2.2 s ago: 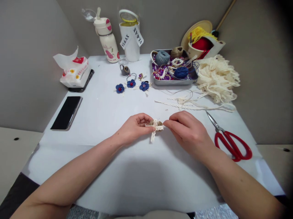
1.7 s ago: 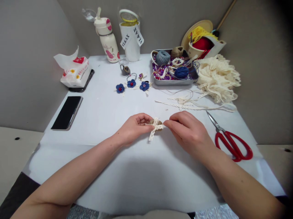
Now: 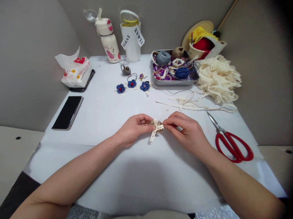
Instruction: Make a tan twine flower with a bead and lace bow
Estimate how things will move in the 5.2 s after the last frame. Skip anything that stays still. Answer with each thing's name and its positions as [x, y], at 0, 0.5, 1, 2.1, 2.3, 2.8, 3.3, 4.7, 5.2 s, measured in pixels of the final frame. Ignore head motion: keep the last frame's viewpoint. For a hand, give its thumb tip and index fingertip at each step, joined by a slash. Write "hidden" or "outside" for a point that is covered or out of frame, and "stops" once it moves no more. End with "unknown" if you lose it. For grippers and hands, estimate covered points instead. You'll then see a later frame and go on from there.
right hand: [168, 125]/[163, 127] [167, 125]/[162, 127] [174, 129]/[167, 126] [170, 125]/[164, 127] [168, 125]/[163, 127] [167, 126]/[162, 128] [169, 125]/[162, 128] [161, 125]/[156, 122] [158, 124]/[156, 128]

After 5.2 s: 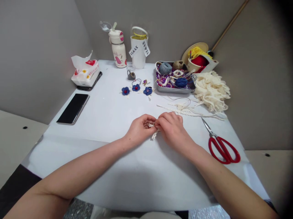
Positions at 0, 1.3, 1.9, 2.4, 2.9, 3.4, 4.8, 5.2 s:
tan twine flower with lace bow: [153, 127] [156, 130] [155, 118] [151, 113] [155, 118] [156, 119] [150, 111] [153, 114]
left hand: [157, 129]/[156, 123] [160, 129]/[157, 122] [156, 120]/[152, 114] [151, 115]/[146, 109] [155, 119]/[151, 113] [156, 121]/[153, 111] [152, 113]/[148, 109] [153, 117]/[152, 112]
right hand: [159, 125]/[157, 128] [159, 126]/[158, 129] [150, 157]/[152, 166] [153, 151]/[155, 157] [160, 124]/[159, 126] [162, 122]/[161, 123] [153, 126]/[156, 122] [154, 122]/[154, 123]

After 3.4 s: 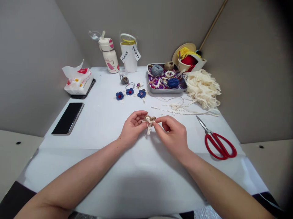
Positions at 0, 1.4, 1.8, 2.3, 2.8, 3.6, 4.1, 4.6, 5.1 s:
tan twine flower with lace bow: [150, 122] [144, 114] [147, 117] [148, 119] [145, 117] [145, 117] [151, 114] [157, 114] [152, 120]
left hand: [150, 124]/[147, 114] [145, 116]/[142, 112] [147, 120]/[145, 115] [149, 122]/[148, 118] [146, 120]/[145, 115] [147, 118]/[143, 115] [148, 125]/[152, 113] [147, 119]/[146, 116] [150, 121]/[147, 119]
right hand: [156, 124]/[155, 125] [148, 129]/[150, 125] [148, 125]/[148, 126] [151, 124]/[151, 125] [151, 138]/[154, 139] [156, 122]/[153, 118] [151, 121]/[151, 116] [158, 116]/[156, 118] [153, 122]/[151, 122]

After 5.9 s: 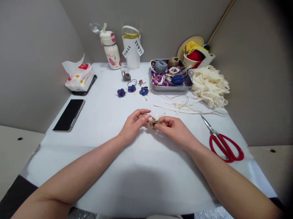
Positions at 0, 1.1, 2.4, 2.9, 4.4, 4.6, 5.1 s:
tan twine flower with lace bow: [153, 123] [156, 128] [148, 117] [153, 121] [152, 126] stops
sewing needle with white thread: hidden [158, 121] [190, 101] hidden hidden hidden hidden
left hand: [150, 117]/[151, 113] [156, 124]/[154, 116] [151, 118]/[146, 108] [152, 124]/[155, 122] [137, 104]/[142, 100] [121, 75]/[124, 73] [125, 66]/[124, 66]
right hand: [154, 125]/[155, 127] [160, 118]/[159, 123] [190, 104]/[189, 101] [240, 98]/[247, 92] [167, 118]/[164, 117] [167, 118]/[163, 118] [167, 118]/[163, 119]

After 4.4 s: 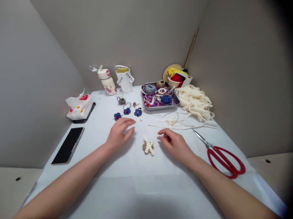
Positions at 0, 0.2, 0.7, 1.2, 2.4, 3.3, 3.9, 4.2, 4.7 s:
tan hair tie with beads: hidden hidden hidden hidden [154, 86] [148, 125] [156, 131] [158, 132] [154, 134]
left hand: [132, 128]/[136, 123] [116, 103]/[118, 100] [119, 93]/[119, 93] [123, 93]/[122, 91] [153, 89]/[148, 87] [144, 131]/[141, 129] [151, 135]/[147, 124] [154, 142]/[153, 135] [153, 141]/[155, 141]
right hand: [161, 138]/[159, 136] [161, 138]/[158, 137] [161, 138]/[158, 139] [162, 138]/[159, 140] [162, 139]/[159, 140] [165, 134]/[164, 130] [161, 135]/[161, 137] [161, 134]/[162, 137] [159, 138]/[158, 139]

